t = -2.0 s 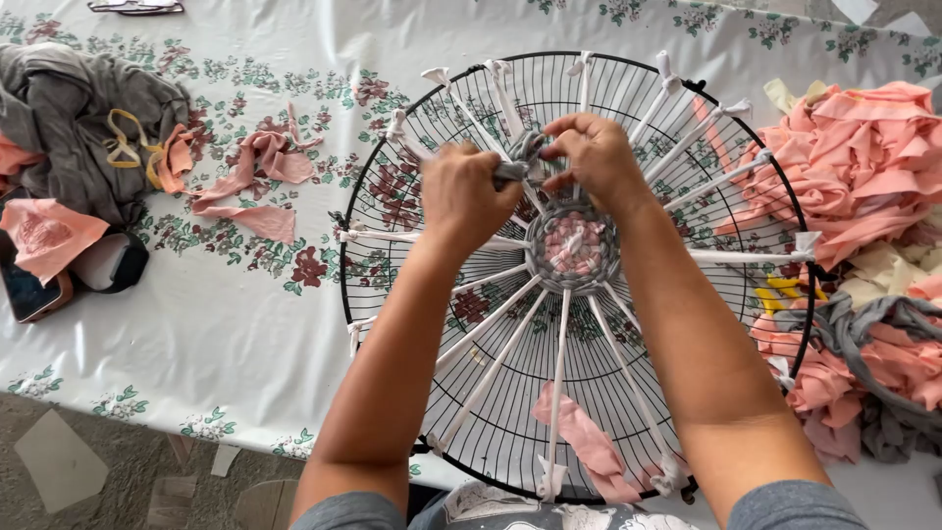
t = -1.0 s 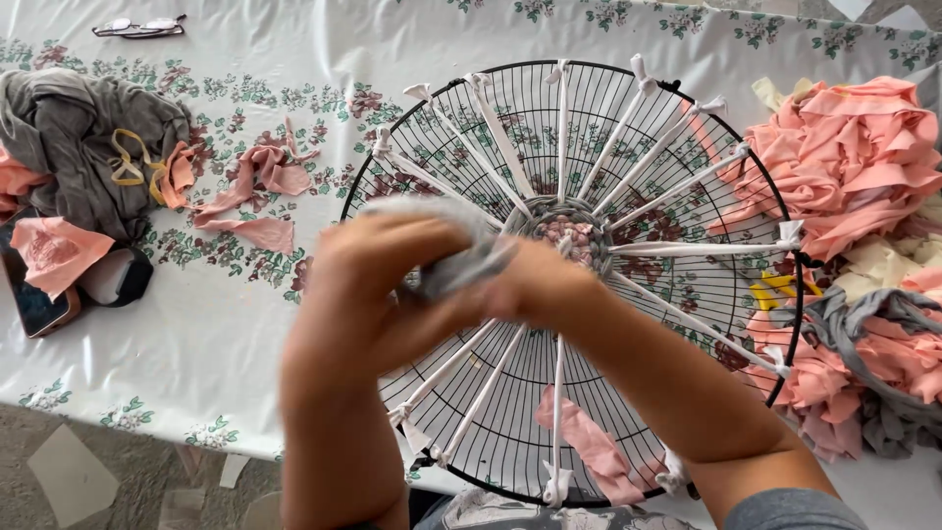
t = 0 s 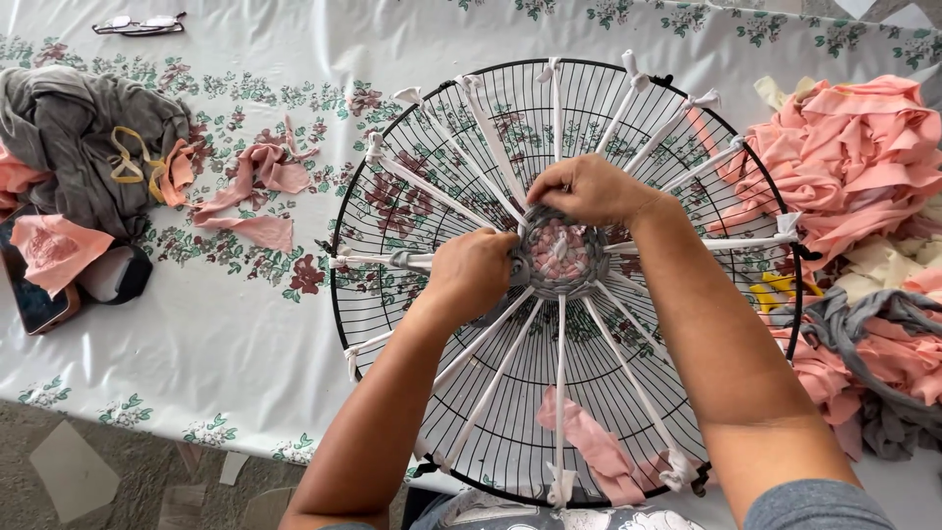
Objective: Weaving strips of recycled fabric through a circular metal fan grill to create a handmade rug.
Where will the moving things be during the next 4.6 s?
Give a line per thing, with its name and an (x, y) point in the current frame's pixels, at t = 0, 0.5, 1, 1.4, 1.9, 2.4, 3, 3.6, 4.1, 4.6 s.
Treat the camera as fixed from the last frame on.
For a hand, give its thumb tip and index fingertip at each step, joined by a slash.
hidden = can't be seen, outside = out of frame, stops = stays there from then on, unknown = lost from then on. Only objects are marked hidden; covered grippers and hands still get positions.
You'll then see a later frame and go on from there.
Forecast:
gray fabric strip: (515, 262) (485, 286) (464, 274) (429, 193) (504, 152) (508, 134) (520, 134) (483, 144) (480, 149) (478, 181)
left hand: (502, 259)/(513, 250) (475, 253)/(479, 255) (442, 274)/(435, 281) (470, 140)/(450, 116) (470, 140)/(468, 155) (473, 227)/(455, 216) (490, 223)/(493, 214) (500, 197)/(500, 191) (489, 215)/(493, 199) (487, 220)/(469, 182)
right hand: (549, 199)/(533, 206) (570, 195)/(563, 200) (566, 197)/(566, 196) (444, 251)/(478, 94) (537, 118)/(518, 90) (538, 98)/(525, 81) (541, 108)/(526, 90) (503, 127)/(489, 111) (502, 134)/(489, 124) (485, 207)/(471, 216)

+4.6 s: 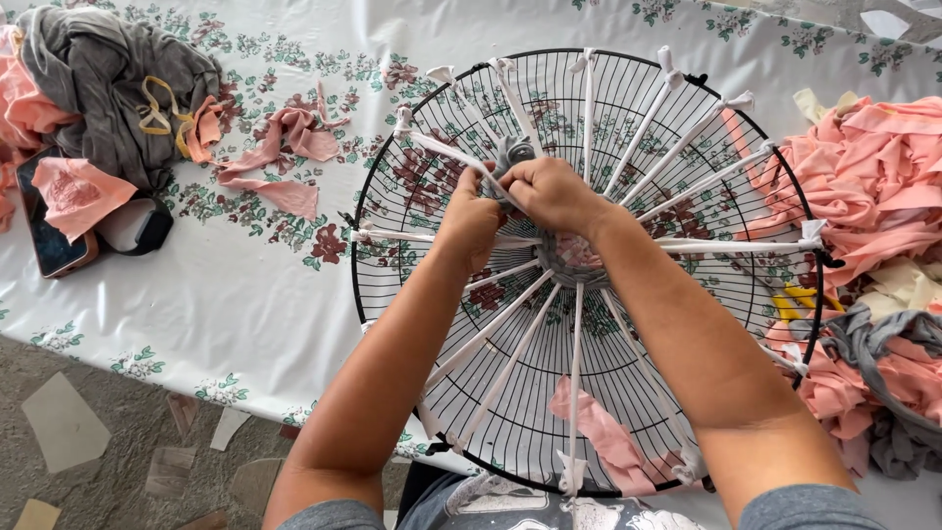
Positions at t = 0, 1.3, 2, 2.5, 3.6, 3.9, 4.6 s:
gray fabric strip: (511, 162) (571, 143) (588, 169) (546, 173) (502, 229) (490, 214) (377, 267)
left hand: (516, 203)/(501, 163) (576, 127)/(606, 109) (546, 261)/(538, 262) (556, 230)/(539, 171) (492, 247)/(480, 238) (471, 218)/(483, 207) (518, 212)/(520, 213)
right hand: (516, 189)/(499, 198) (567, 151)/(559, 97) (642, 72)/(623, 96) (599, 127)/(575, 112) (568, 201)/(563, 198) stops

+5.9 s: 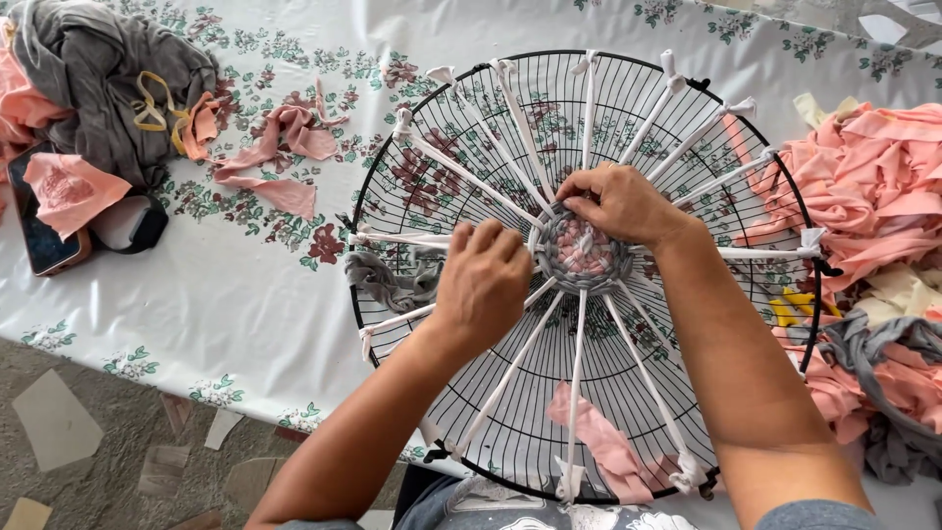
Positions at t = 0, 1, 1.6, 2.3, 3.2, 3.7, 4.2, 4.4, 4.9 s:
gray fabric strip: (391, 275) (606, 212) (836, 190) (787, 227) (723, 240) (685, 220) (745, 224) (701, 228) (688, 230)
left hand: (521, 259)/(516, 263) (624, 152)/(648, 159) (539, 250)/(546, 235) (559, 258)/(575, 251) (564, 258)/(581, 248) (553, 246)/(571, 236) (554, 250)/(574, 241) stops
right hand: (570, 203)/(566, 202) (577, 251)/(575, 190) outside (655, 214)/(634, 194) (588, 254)/(579, 218) (783, 196)/(762, 215) (936, 180)/(877, 173) (821, 176)/(820, 179) (786, 201)/(792, 185)

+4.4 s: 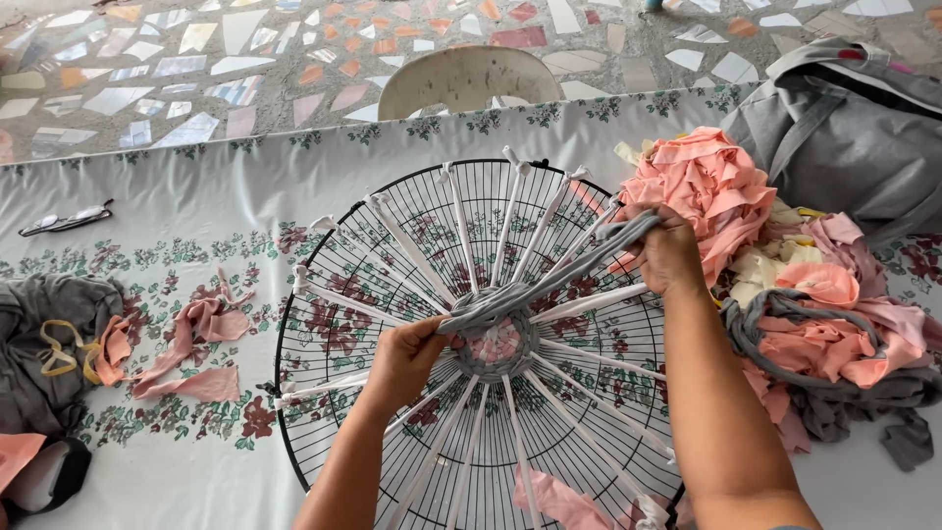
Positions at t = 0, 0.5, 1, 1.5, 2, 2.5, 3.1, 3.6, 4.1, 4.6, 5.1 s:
gray fabric strip: (552, 280) (548, 283) (547, 284) (549, 282) (479, 331) (505, 301) (550, 256) (514, 274) (443, 228) (411, 285) (398, 326)
left hand: (447, 338)/(459, 323) (448, 342)/(462, 326) (451, 342)/(465, 330) (454, 337)/(465, 322) (456, 333)/(466, 316) (466, 332)/(458, 325) (465, 333)/(461, 329) (491, 340)/(493, 340) (449, 292)/(454, 283) (463, 324)/(462, 316) (466, 336)/(463, 345)
right hand: (634, 206)/(634, 208) (626, 230)/(622, 217) (623, 226)/(624, 217) (627, 218)/(635, 202) (471, 354)/(455, 305) (510, 293)/(499, 279) (592, 210)/(591, 207) (517, 239)/(514, 226) (465, 193)/(468, 189) (408, 281)/(415, 275) (413, 342)/(390, 311)

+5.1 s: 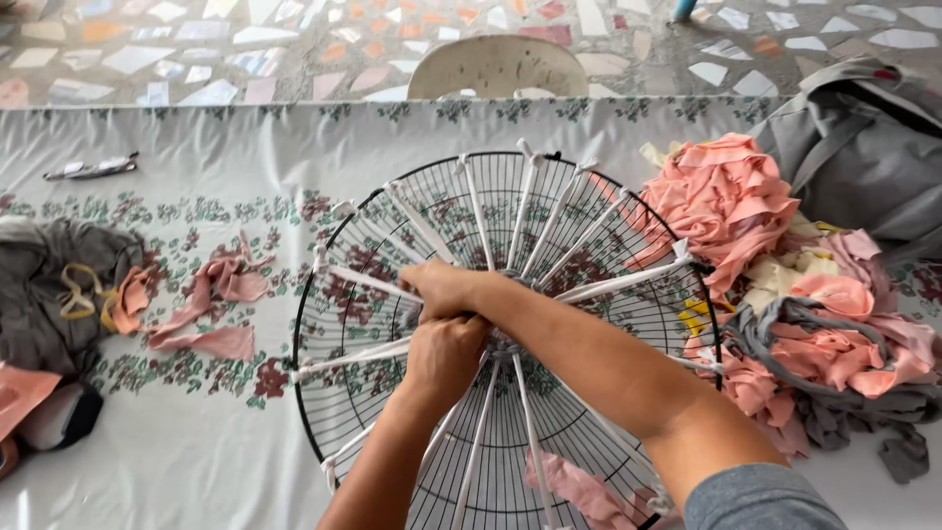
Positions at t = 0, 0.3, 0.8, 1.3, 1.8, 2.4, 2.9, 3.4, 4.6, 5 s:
gray fabric strip: (415, 312) (418, 302) (424, 285) (554, 280) (467, 295) (590, 245) (579, 264) (461, 293) (457, 306) (460, 320)
left hand: (483, 328)/(479, 336) (485, 331)/(480, 342) (484, 327)/(490, 325) (478, 320)/(486, 315) (478, 322)/(482, 317) (470, 314)/(465, 299) (471, 317)/(460, 314) (469, 306)/(460, 298) (449, 313)/(449, 286) (451, 323)/(454, 315)
right hand: (427, 330)/(406, 298) (433, 323)/(411, 325) (404, 258)/(401, 260) (624, 182)/(621, 186) (488, 289)/(491, 294) (694, 166)/(656, 144) (484, 287)/(484, 291) (472, 288)/(462, 298) (458, 310)/(459, 321) (452, 307)/(462, 321)

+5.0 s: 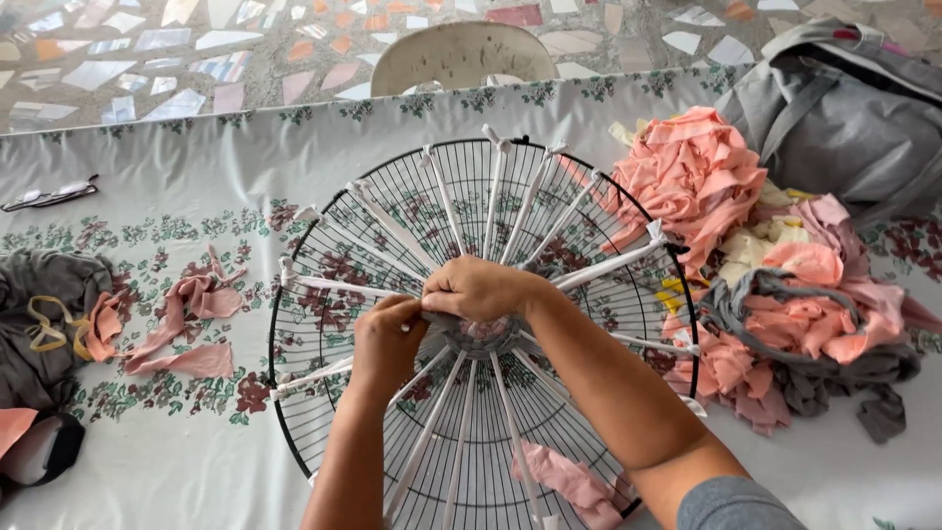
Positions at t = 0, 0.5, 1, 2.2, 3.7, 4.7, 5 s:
gray fabric strip: (439, 319) (428, 325) (513, 277) (509, 287) (496, 307) (604, 216) (537, 251)
left hand: (430, 323)/(432, 315) (415, 329)/(426, 319) (454, 342)/(460, 337) (457, 333)/(466, 316) (459, 326)/(456, 312) (458, 285)/(464, 276) (468, 282)/(471, 276)
right hand: (428, 308)/(440, 321) (433, 313)/(441, 311) (435, 295)/(439, 302) (662, 490)/(665, 506) (497, 294)/(492, 303) (679, 131)/(676, 144) (564, 264)/(549, 238)

